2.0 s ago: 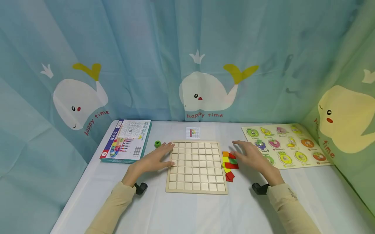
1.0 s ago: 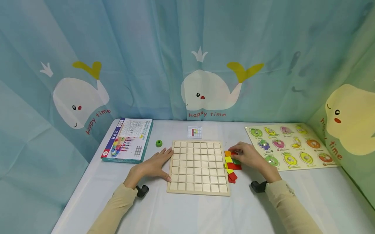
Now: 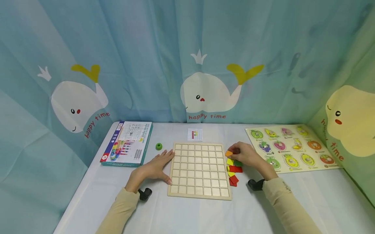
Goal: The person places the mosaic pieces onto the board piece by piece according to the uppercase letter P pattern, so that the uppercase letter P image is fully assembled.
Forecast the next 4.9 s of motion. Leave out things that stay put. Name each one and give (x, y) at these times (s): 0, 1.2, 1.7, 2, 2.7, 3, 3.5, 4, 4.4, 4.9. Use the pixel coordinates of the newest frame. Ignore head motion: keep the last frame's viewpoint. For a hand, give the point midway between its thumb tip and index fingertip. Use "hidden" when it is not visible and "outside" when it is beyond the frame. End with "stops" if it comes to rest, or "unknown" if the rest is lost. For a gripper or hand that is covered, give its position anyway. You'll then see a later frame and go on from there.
orange square tile: (229, 153) (212, 149) (203, 151) (199, 152) stops
right hand: (236, 154) (220, 149) (211, 150) (207, 152) (205, 153) (208, 151) (223, 149) (238, 151) (242, 158) (240, 156)

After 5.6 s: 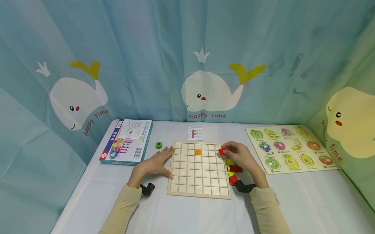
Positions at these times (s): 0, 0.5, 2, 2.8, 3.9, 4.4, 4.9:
red square tile: (222, 152) (212, 152) (191, 152) stops
right hand: (230, 150) (221, 151) (199, 151) (215, 154) (237, 163) (245, 169) (245, 168)

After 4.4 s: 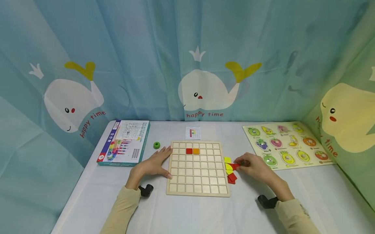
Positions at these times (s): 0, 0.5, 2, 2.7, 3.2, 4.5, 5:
red square tile: (236, 166) (236, 163) (204, 156) (191, 156) stops
right hand: (243, 166) (242, 165) (212, 155) (198, 156) (197, 157) (233, 165) (239, 173)

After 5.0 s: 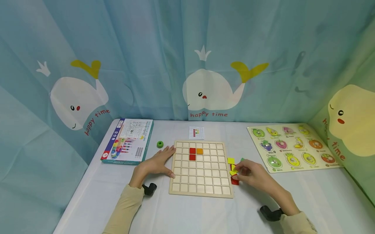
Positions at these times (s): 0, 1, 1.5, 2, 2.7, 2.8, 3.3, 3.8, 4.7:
red square tile: (235, 177) (235, 177) (234, 174) (222, 166) (203, 161) (201, 161) (195, 163) stops
right hand: (243, 174) (241, 180) (238, 173) (230, 164) (212, 162) (210, 162) (203, 164) (201, 164) (208, 163)

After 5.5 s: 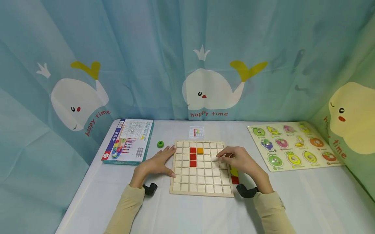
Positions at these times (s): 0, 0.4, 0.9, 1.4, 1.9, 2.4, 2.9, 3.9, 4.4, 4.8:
red square tile: (236, 165) (236, 165) (236, 165) (235, 164) (232, 159) (231, 158) (232, 158) (217, 151) (205, 156) (196, 166)
yellow square tile: (231, 160) (231, 160) (231, 160) (231, 159) (231, 153) stops
right hand: (227, 158) (238, 159) (244, 166) (243, 168) (241, 160) (239, 159) (240, 160) (224, 151) (214, 157) (206, 166)

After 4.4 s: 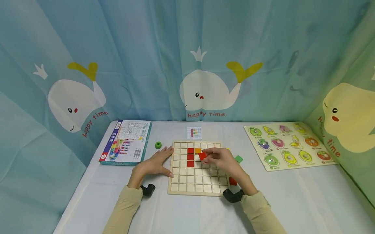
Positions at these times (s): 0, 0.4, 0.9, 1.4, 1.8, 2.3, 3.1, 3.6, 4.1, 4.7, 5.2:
red square tile: (203, 156) (194, 166) (191, 170) stops
red square tile: (233, 181) hidden hidden hidden hidden hidden (232, 179) (233, 180) (231, 178) (216, 175) (203, 172)
right hand: (211, 157) (204, 166) (198, 171) (198, 172) (205, 170) (223, 170) (237, 179) (239, 182) (236, 181) (223, 176) (210, 173)

